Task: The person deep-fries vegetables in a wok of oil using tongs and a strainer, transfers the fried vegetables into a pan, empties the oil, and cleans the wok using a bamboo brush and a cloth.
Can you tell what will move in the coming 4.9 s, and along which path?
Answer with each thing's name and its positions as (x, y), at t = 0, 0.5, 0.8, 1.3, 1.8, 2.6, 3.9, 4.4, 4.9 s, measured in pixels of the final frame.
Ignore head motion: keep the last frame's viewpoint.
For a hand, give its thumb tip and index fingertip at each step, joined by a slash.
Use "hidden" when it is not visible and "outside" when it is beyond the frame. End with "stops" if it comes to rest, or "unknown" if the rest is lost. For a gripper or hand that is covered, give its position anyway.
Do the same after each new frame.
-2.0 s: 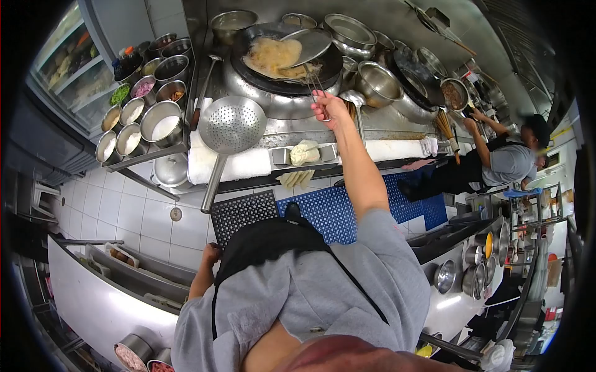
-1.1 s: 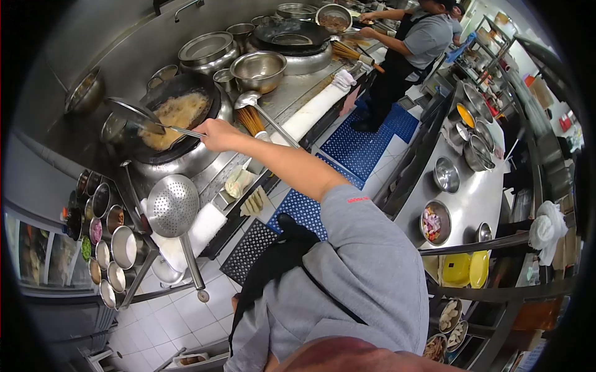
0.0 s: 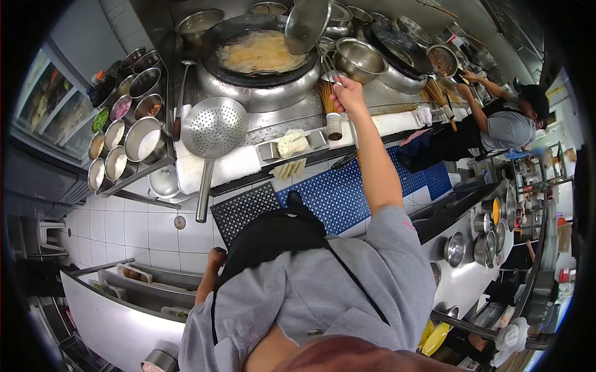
wire mesh skimmer: (307, 24) (282, 40) (264, 40) (249, 42) (240, 34) (353, 51) (359, 52) stops
small steel vegetable bowl: (435, 273) hidden hidden hidden hidden hidden (433, 233) (315, 41) hidden
left hand: (224, 253)/(225, 251) (227, 241)/(229, 240) (225, 246)/(226, 247) (229, 249)/(229, 250) (244, 223)/(242, 223) (327, 176)/(324, 158) (245, 223)/(244, 221) (232, 231)/(231, 230) (230, 266)/(229, 264)
right hand: (334, 85)/(331, 79) (307, 92)/(303, 88) (311, 88)/(304, 84) (311, 92)/(304, 83) (302, 93)/(296, 83) (388, 105)/(379, 101) (424, 251)/(426, 249) (332, 50)/(334, 54) (348, 2)/outside

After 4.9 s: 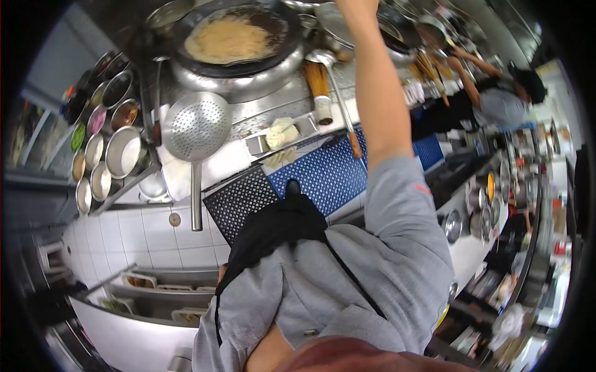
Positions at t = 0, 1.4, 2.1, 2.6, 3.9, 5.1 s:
wire mesh skimmer: (339, 25) (339, 25) outside (259, 14) (230, 23) (263, 16)
left hand: (232, 261)/(230, 259) (256, 216)/(259, 210) (246, 227)/(245, 224) (234, 256)/(234, 254) (235, 243)/(239, 244) (233, 253)/(229, 246)
right hand: outside (375, 105)/(373, 103) (332, 53)/(326, 50) (299, 62)/(292, 62) (324, 75)/(314, 69) (292, 70)/(286, 69)

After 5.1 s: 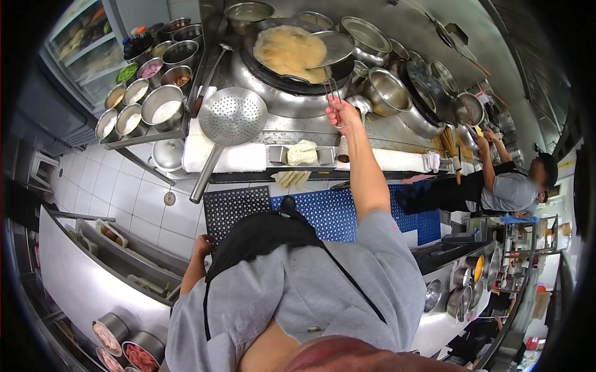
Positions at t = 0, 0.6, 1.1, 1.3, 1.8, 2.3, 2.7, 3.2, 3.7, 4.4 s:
wire mesh skimmer: (325, 49) (299, 34) (284, 25) (275, 37) (331, 40) (350, 42) (324, 52) (306, 38) (295, 37) (271, 29)
right hand: (333, 101)/(328, 99) (351, 103)/(345, 100) (322, 84)/(319, 87) (330, 101)/(325, 100) (377, 115)/(372, 110) (353, 102)/(351, 97) (330, 103)/(326, 100) (347, 103)/(340, 100) (351, 108)/(345, 104) (314, 89)/(310, 87)

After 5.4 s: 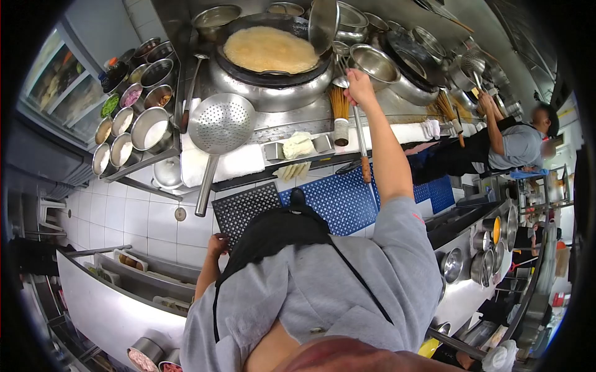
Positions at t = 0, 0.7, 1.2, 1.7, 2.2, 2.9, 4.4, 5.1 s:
wire mesh skimmer: (323, 22) (281, 43) (284, 34) (247, 33) (244, 24) (302, 28) (291, 35) (318, 28)
perforated steel strainer ladle: (222, 123) (222, 123) (222, 123) (222, 123) (222, 123) (222, 123) (222, 122) (200, 59)
left hand: (226, 239)/(227, 237) (198, 195)/(203, 188) (191, 197)/(206, 193) (232, 274)/(231, 274) (223, 245)/(220, 240) (229, 236)/(230, 237) (225, 191)/(223, 185) (233, 131)/(228, 125)
right hand: (349, 72)/(345, 71) (312, 84)/(303, 85) (328, 88)/(322, 88) (320, 82)/(314, 74) (293, 67)/(287, 60) (373, 83)/(365, 72) (325, 81)/(316, 81) (352, 91)/(344, 85)

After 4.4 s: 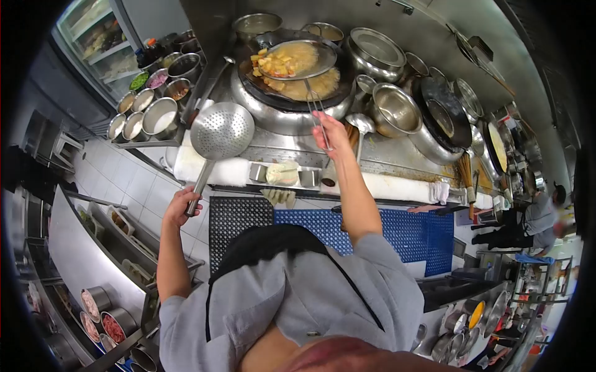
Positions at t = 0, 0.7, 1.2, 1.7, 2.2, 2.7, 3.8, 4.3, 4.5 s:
wire mesh skimmer: (299, 60) (323, 57) (327, 39) (311, 43) (328, 33) (335, 61) (330, 57) (303, 44) (288, 49)
perforated steel strainer ladle: (223, 130) (208, 68) (281, 47) (289, 59) (282, 62) (266, 38) (245, 54) (275, 60) (277, 63)
left hand: (198, 195)/(200, 189) (204, 146)/(203, 140) (275, 91)/(274, 91) (282, 94)/(279, 94) (266, 107)/(265, 107) (241, 80)/(240, 84) (225, 103)/(224, 104) (256, 104)/(254, 105) (261, 105)/(259, 105)
right hand: (322, 116)/(314, 113) (344, 133)/(340, 124) (355, 131)/(351, 121) (354, 132)/(350, 119) (360, 119)/(358, 107) (358, 123)/(352, 117) (357, 130)/(352, 123) (368, 119)/(363, 107) (365, 119)/(359, 105)

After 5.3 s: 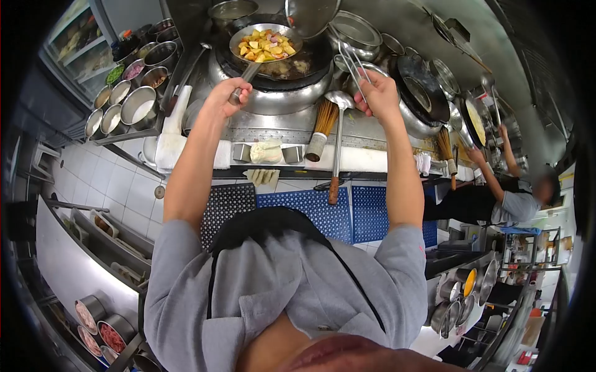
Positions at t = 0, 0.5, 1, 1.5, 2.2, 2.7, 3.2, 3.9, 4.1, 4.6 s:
wire mesh skimmer: (312, 14) (325, 39) (291, 52) (285, 38) (320, 45) (278, 48) (301, 44) (276, 51) (278, 41) (301, 47)
perforated steel strainer ladle: (265, 44) (258, 27) (251, 13) (244, 14) (243, 21) (239, 17) (236, 18) (236, 14) (239, 13) (234, 21)
left hand: (247, 86)/(246, 87) (229, 62)/(229, 65) (214, 53)/(214, 56) (206, 58)/(210, 60) (207, 64)/(209, 66) (200, 62)/(204, 64) (201, 64)/(201, 66) (201, 63)/(201, 64) (197, 62)/(197, 62) (195, 71)/(194, 72)
right hand: (362, 82)/(357, 71) (356, 94)/(350, 86) (330, 101)/(324, 98) (309, 88)/(304, 85) (363, 93)/(356, 90) (316, 94)/(308, 94) (336, 95)/(329, 94) (322, 97)/(314, 96) (309, 92)/(302, 91) (335, 97)/(329, 96)

